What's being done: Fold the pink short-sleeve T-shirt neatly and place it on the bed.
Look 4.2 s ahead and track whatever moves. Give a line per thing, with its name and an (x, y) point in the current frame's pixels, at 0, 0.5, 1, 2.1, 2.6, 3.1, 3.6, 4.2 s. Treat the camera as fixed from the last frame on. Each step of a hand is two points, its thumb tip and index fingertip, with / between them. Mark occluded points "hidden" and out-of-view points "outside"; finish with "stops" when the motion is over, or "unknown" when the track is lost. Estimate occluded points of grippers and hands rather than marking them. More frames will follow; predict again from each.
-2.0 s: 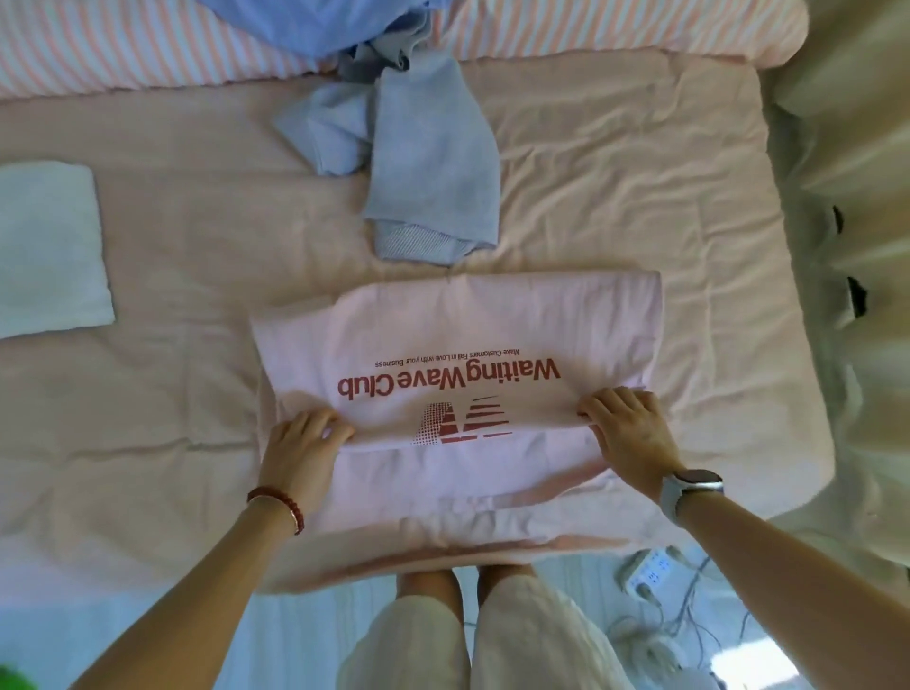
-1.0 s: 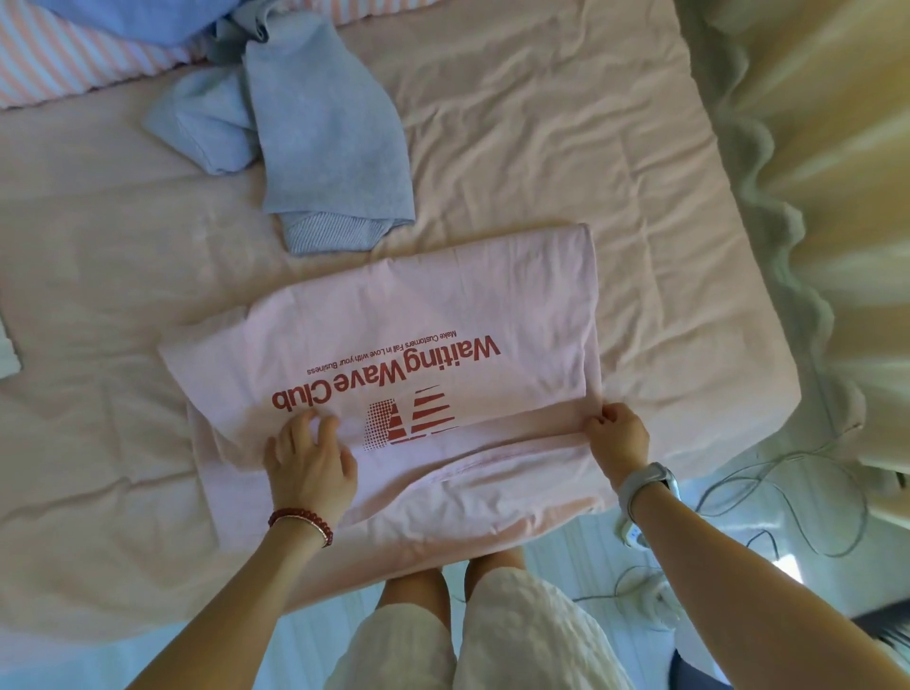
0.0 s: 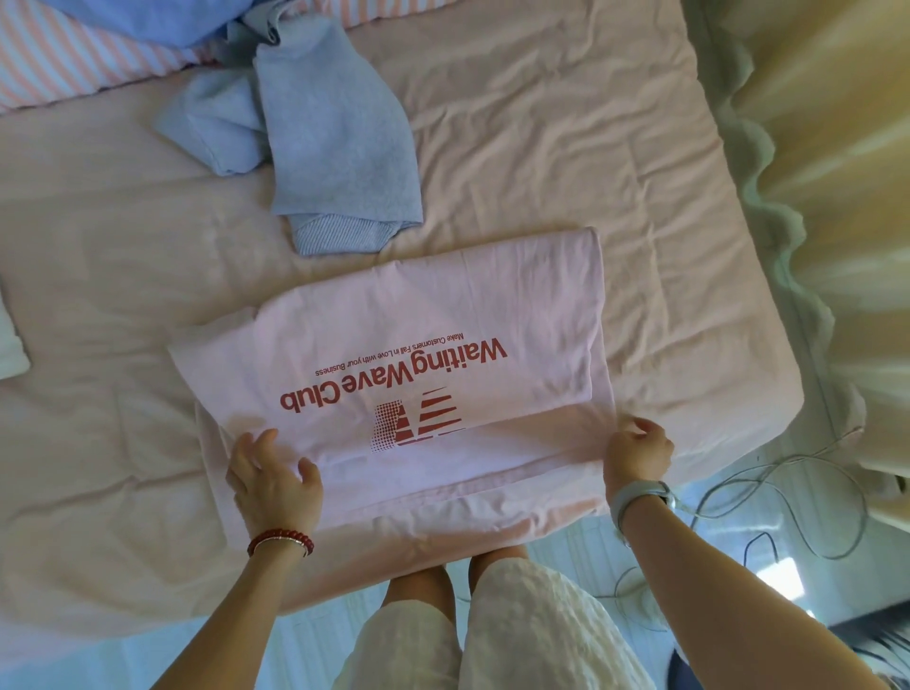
pink short-sleeve T-shirt: (402, 387) (402, 386) (400, 387) (417, 404) (419, 400) (409, 402) (346, 409) (291, 432)
left hand: (300, 466)/(269, 436) (266, 444)/(266, 445) (225, 439)/(229, 448) (279, 360)/(267, 322) (203, 353)/(198, 356) (458, 425)/(439, 373) (315, 382)/(330, 378) (231, 469)/(225, 477)
right hand: (630, 437)/(634, 421) (592, 399)/(595, 389) (590, 366)/(592, 365) (479, 319)/(476, 285) (573, 266)/(585, 264) (573, 368)/(586, 366) (398, 390)/(375, 339) (358, 443)/(350, 402)

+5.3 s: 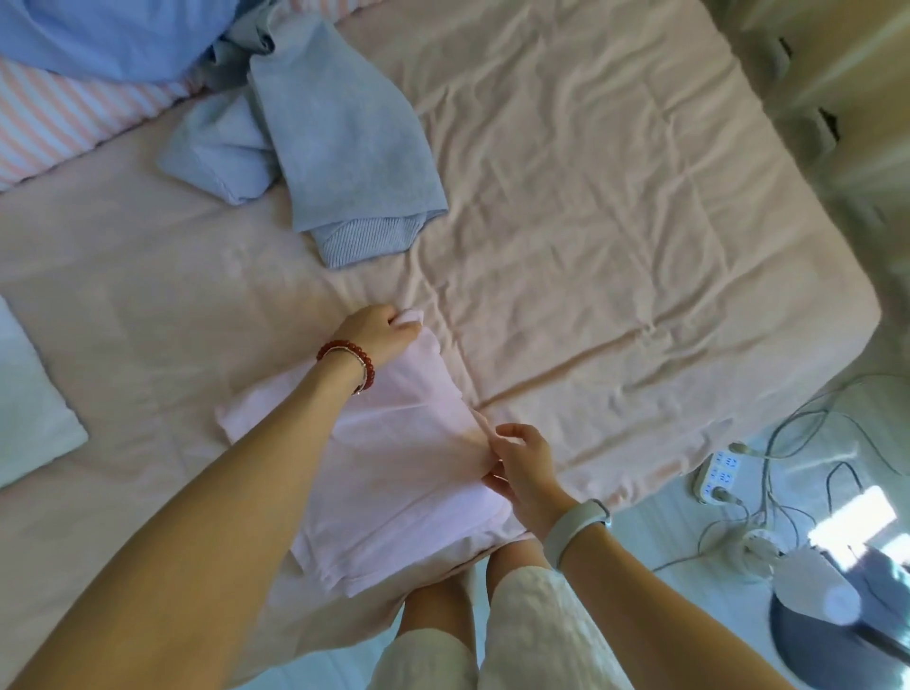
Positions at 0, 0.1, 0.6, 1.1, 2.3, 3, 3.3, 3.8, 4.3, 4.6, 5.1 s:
pink short-sleeve T-shirt: (384, 455) (388, 454) (395, 456) (386, 446) (381, 448) (377, 455) (376, 454) (390, 422) (397, 410) (400, 415) (343, 423)
left hand: (417, 319)/(398, 340) (410, 317)/(393, 334) (393, 340)/(382, 341) (281, 372)/(275, 377) (292, 523)/(283, 526) (215, 412)/(217, 418) (273, 429)/(264, 435) (258, 382)/(238, 387) (239, 361)/(234, 370) (307, 427)/(301, 434) (213, 460)/(206, 463)
right hand: (496, 443)/(493, 436) (516, 458)/(508, 445) (522, 485)/(512, 470) (527, 480)/(513, 467) (482, 449)/(478, 442) (413, 409)/(443, 379) (395, 400)/(422, 374) (403, 316)/(409, 261) (413, 281)/(421, 263) (437, 393)/(463, 378) (395, 410)/(401, 388)

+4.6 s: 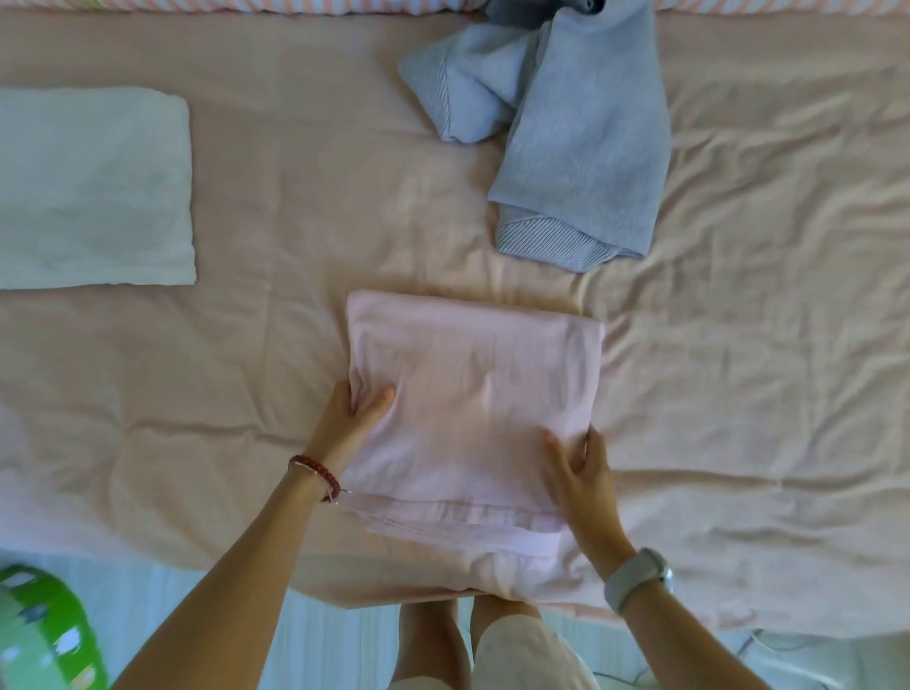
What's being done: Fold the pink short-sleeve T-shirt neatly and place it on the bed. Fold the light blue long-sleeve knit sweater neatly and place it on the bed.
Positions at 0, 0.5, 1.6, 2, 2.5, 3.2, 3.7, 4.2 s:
pink short-sleeve T-shirt: (472, 420) (434, 404) (135, 203) (106, 194) stops
light blue knit sweater: (566, 131) (566, 131) (566, 131) (566, 131) (563, 117) (554, 319) (525, 318) (472, 323)
left hand: (393, 387)/(379, 387) (309, 379)/(302, 379) (59, 240)/(45, 192) (214, 266)/(194, 198) (436, 320)/(414, 256) (542, 329)/(501, 270) (325, 333)/(322, 345) (283, 379)/(246, 378)
right hand: (540, 432)/(561, 425) (505, 433)/(523, 414) (120, 241)/(118, 185) (324, 229)/(338, 178) (527, 195)/(565, 139) (764, 382)/(728, 384) (567, 389)/(581, 339) (420, 308)/(381, 248)

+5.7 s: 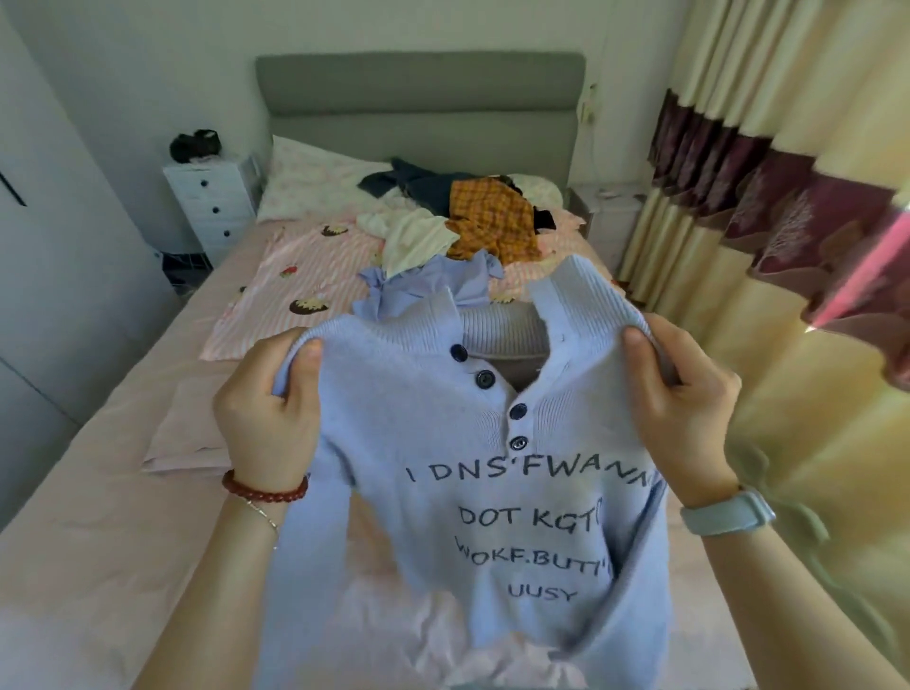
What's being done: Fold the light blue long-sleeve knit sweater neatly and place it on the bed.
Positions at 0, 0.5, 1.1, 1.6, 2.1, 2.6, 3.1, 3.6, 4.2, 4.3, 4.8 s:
light blue knit sweater: (491, 484) (454, 407) (448, 438) (447, 432) (450, 438) (458, 445) (475, 436) (498, 419) (507, 410) stops
left hand: (304, 339)/(319, 348) (374, 297)/(363, 285) (403, 518)/(384, 521) (357, 520)/(363, 523) (391, 528)/(386, 503) (451, 528)/(446, 512) (514, 460)/(510, 441) (551, 421)/(558, 404) (582, 417)/(585, 402) (576, 435)/(581, 417) (569, 418)/(569, 418)
right hand: (642, 324)/(629, 314) (522, 292)/(529, 285) (534, 512)/(536, 510) (547, 514)/(545, 500) (540, 528)/(544, 524) (582, 546)/(580, 555) (627, 462)/(622, 471) (615, 461)/(621, 444) (664, 444)/(670, 438) (658, 445)/(662, 435) (639, 437)/(643, 437)

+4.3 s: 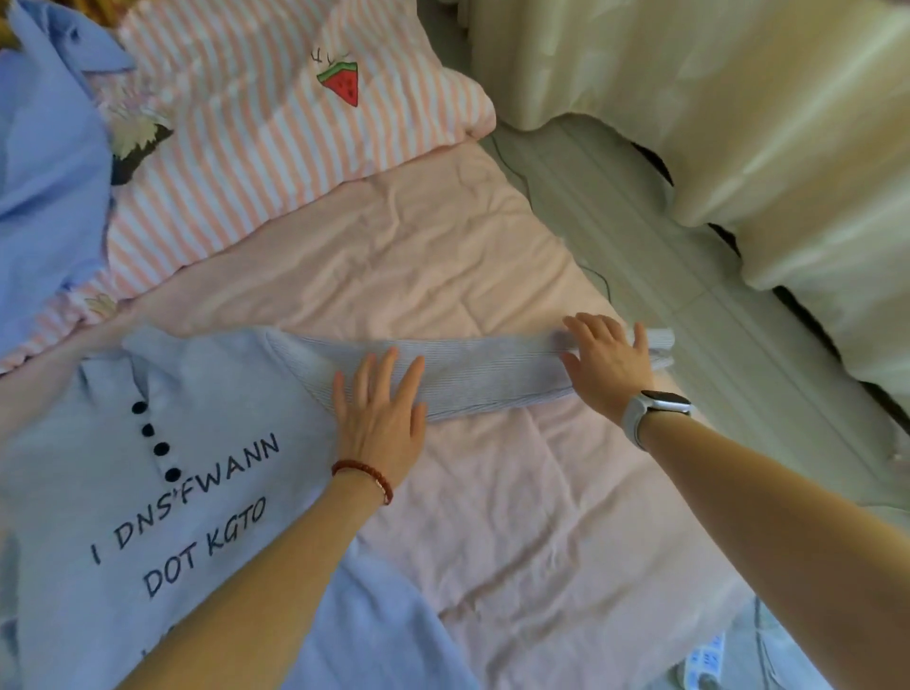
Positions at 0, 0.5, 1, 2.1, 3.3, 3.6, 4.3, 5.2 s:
light blue knit sweater: (213, 534) (196, 562) (176, 635) (189, 614) (131, 652) (179, 613) (133, 648) (207, 590)
left hand: (416, 408)/(413, 363) (388, 394)/(392, 380) (162, 629)/(209, 637) outside outside outside (11, 590)/(11, 589) (161, 565)/(147, 512)
right hand: (561, 348)/(562, 316) (528, 384)/(535, 380) outside outside outside outside outside (269, 638)/(253, 585)

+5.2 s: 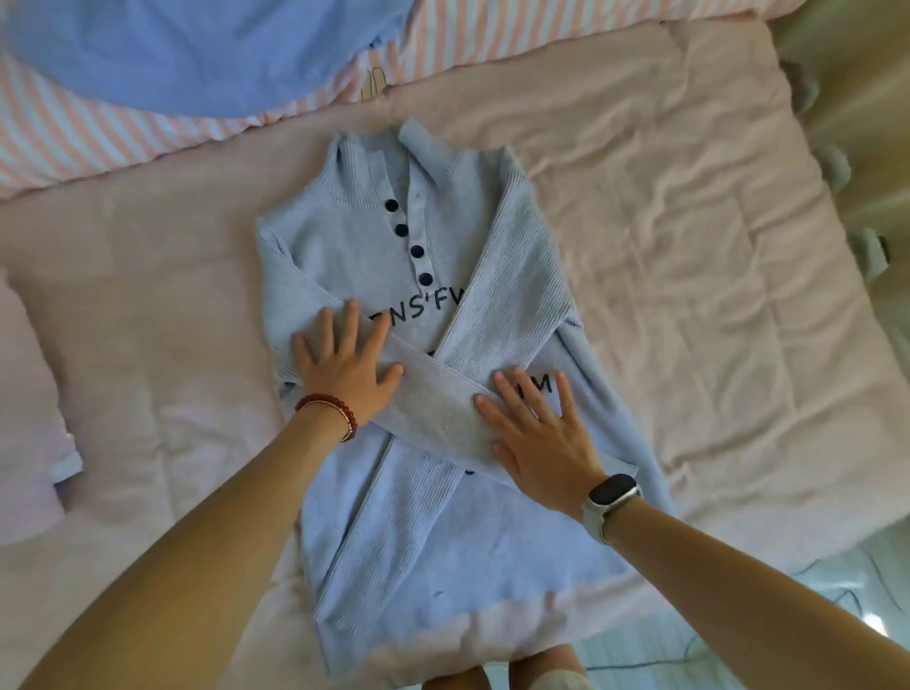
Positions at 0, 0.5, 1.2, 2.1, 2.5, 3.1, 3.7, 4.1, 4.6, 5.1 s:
light blue knit sweater: (441, 391) (445, 376) (461, 447) (467, 483) (470, 481) (472, 472) (447, 402) (453, 409) (457, 405) (456, 402)
left hand: (396, 358)/(382, 308) (306, 232)/(272, 197) (316, 428)/(331, 401) (420, 541)/(390, 448) (394, 429)/(375, 375) (328, 398)/(315, 370) (257, 449)/(284, 426) (395, 461)/(375, 420) (431, 417)/(404, 366) (477, 399)/(458, 346)
right hand: (501, 444)/(487, 398) (478, 185)/(482, 140) (545, 362)/(533, 348) (545, 503)/(504, 439) (510, 413)/(486, 366) (536, 351)/(525, 325) (601, 372)/(585, 346) (548, 419)/(536, 389) (580, 369)/(630, 334) (575, 390)/(575, 348)

